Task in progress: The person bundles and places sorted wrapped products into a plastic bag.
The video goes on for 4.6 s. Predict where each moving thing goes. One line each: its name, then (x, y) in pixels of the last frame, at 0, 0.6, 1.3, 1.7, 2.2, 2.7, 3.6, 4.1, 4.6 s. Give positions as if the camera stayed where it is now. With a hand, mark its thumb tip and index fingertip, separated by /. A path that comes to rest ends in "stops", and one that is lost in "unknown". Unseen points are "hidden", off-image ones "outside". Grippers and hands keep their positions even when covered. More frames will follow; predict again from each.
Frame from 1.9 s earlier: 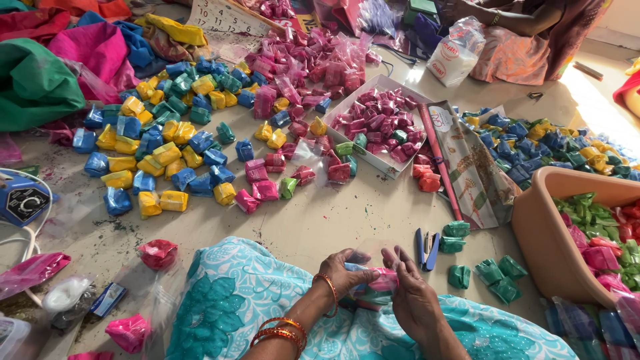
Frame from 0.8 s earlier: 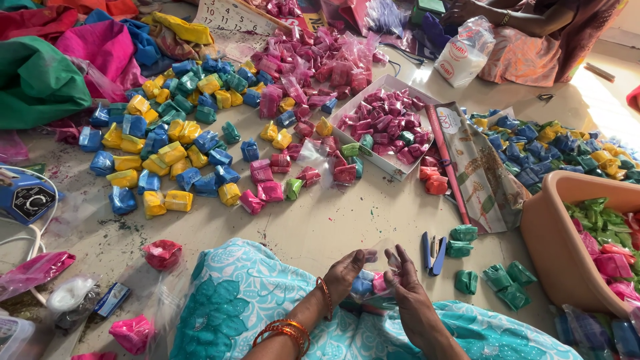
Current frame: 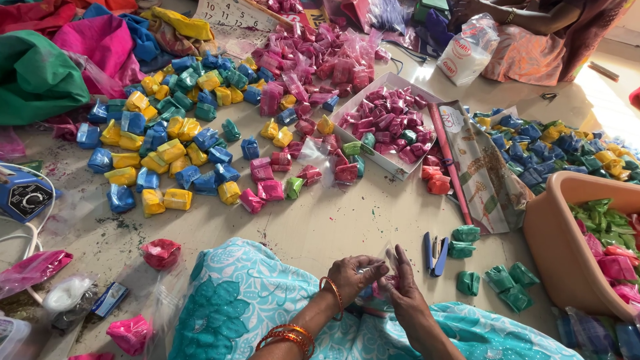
clear plastic bag of multicolored packets: (377, 293) (380, 292) (383, 301) (372, 292) (365, 283) (347, 275) (353, 274) (357, 282) (362, 284)
left hand: (385, 268)/(379, 262) (384, 268)/(382, 267) (389, 296)/(386, 284) (374, 262)/(373, 261) (376, 253)/(364, 249) (351, 240)/(342, 241) (353, 238)/(345, 239) (363, 245)/(355, 244) (365, 252)/(358, 250)
right hand: (383, 278)/(398, 248) (396, 300)/(403, 278) (398, 287)/(399, 287) (387, 258)/(390, 261) (378, 247)/(380, 245) (364, 260)/(364, 239) (384, 244)/(362, 245) (376, 251)/(375, 250) (375, 259)/(369, 248)

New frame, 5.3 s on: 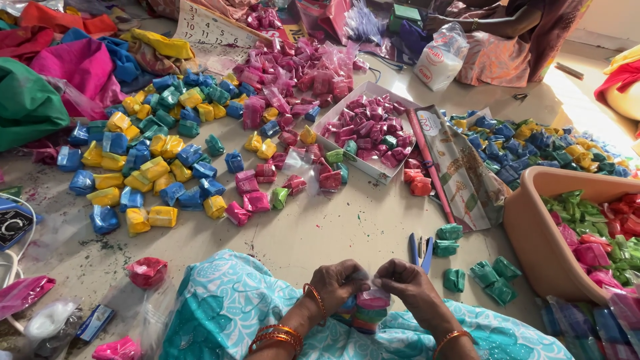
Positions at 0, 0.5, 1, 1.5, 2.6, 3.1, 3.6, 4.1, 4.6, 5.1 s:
left hand: (368, 287)/(364, 279) (368, 288)/(363, 271) (369, 290)/(363, 271) (370, 290)/(363, 266) (368, 288)/(366, 264) (370, 289)/(368, 265) (371, 286)/(370, 278) (374, 291)/(372, 274) (375, 294)/(374, 266) (377, 293)/(379, 270)
right hand: (378, 281)/(376, 281) (379, 281)/(372, 262) (390, 286)/(379, 282) (382, 278)/(374, 276) (382, 274)/(376, 266) (380, 276)/(378, 272) (368, 274)/(367, 272) (398, 278)/(395, 277) (390, 281)/(380, 267) (380, 280)/(373, 275)

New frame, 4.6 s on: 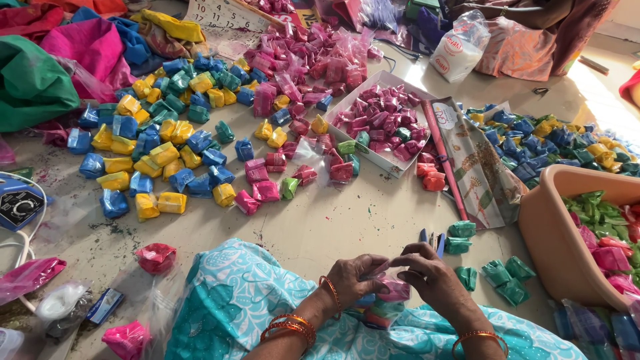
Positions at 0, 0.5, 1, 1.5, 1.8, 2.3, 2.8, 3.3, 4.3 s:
clear plastic bag of multicolored packets: (383, 301) (381, 303) (379, 300) (371, 297) (372, 296) (371, 300) (368, 292) stops
left hand: (386, 289)/(384, 260) (388, 288)/(390, 265) (386, 279)/(386, 274) (380, 272)/(379, 268) (375, 274)/(372, 269) (371, 268)/(369, 265) (369, 258)/(370, 256) (366, 256)/(370, 249) (358, 255)/(361, 244)
right hand: (401, 276)/(391, 262) (390, 275)/(383, 269) (414, 253)/(408, 242) (381, 276)/(383, 277) (385, 271)/(388, 274) (385, 269)/(386, 269) (379, 262)/(376, 264) (384, 260)/(379, 255) (388, 259)/(384, 263)

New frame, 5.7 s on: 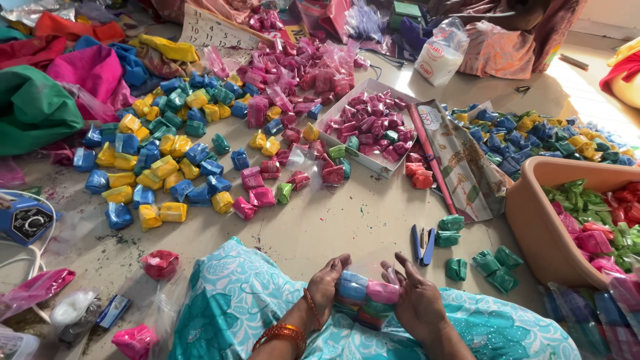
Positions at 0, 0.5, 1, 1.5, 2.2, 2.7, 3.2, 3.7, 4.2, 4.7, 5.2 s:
left hand: (335, 259)/(350, 256) (348, 265)/(361, 264) (367, 284)/(358, 259) (379, 290)/(359, 264) (378, 293)/(367, 264) (382, 275)/(380, 274) (374, 269)/(379, 274) (373, 275)/(374, 278) (377, 277)/(367, 263) (365, 268)/(364, 267) (358, 255)/(358, 254)
right hand: (413, 265)/(397, 256) (403, 265)/(392, 247) (381, 275)/(382, 247) (383, 277)/(408, 259) (377, 286)/(383, 296) (377, 285)/(379, 284) (397, 322)/(396, 296) (382, 288)/(386, 285) (378, 267)/(380, 269) (377, 267)/(381, 250) (368, 255)/(366, 252)

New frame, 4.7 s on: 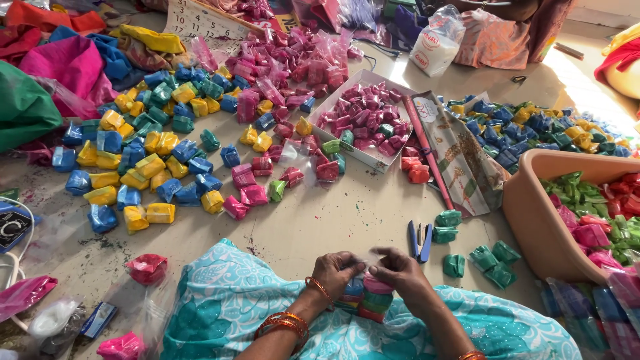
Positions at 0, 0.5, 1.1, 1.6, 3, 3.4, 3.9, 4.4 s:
blue stapler: (419, 242) (419, 242) (419, 242) (419, 242) (419, 242) (419, 242) (415, 238) (401, 226)
left hand: (362, 266)/(361, 264) (355, 252)/(355, 251) (348, 248)/(352, 246) (355, 253)/(354, 248) (360, 264)/(360, 259) (363, 263)/(362, 259) (362, 265)/(361, 263) (362, 266)/(360, 264)
right hand: (374, 264)/(377, 247) (365, 252)/(363, 249) (366, 253)/(364, 250) (372, 250)/(365, 249) (369, 260)/(364, 259) (367, 261)/(366, 264) (408, 231)/(421, 232) (395, 219)/(402, 223)

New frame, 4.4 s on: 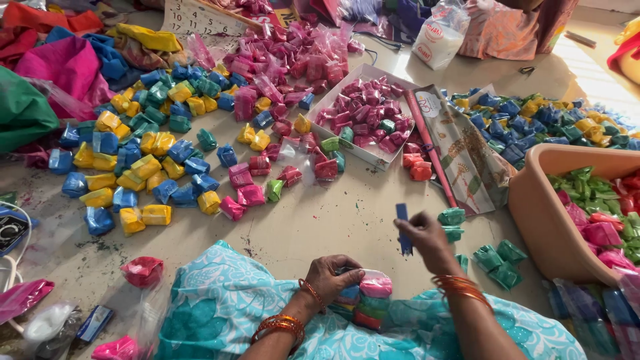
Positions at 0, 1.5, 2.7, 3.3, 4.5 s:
clear plastic bag of multicolored packets: (364, 299) (365, 297) (364, 268) stops
blue stapler: (404, 230) (379, 265) (422, 260) stops
left hand: (362, 273)/(360, 271) (350, 272)/(350, 267) (370, 305)/(360, 259) (336, 229)/(316, 236) (332, 238)/(346, 244)
right hand: (398, 222)/(405, 226) (369, 280)/(370, 251) (365, 291)/(379, 257) (400, 243)/(402, 257) (402, 246)/(385, 260)

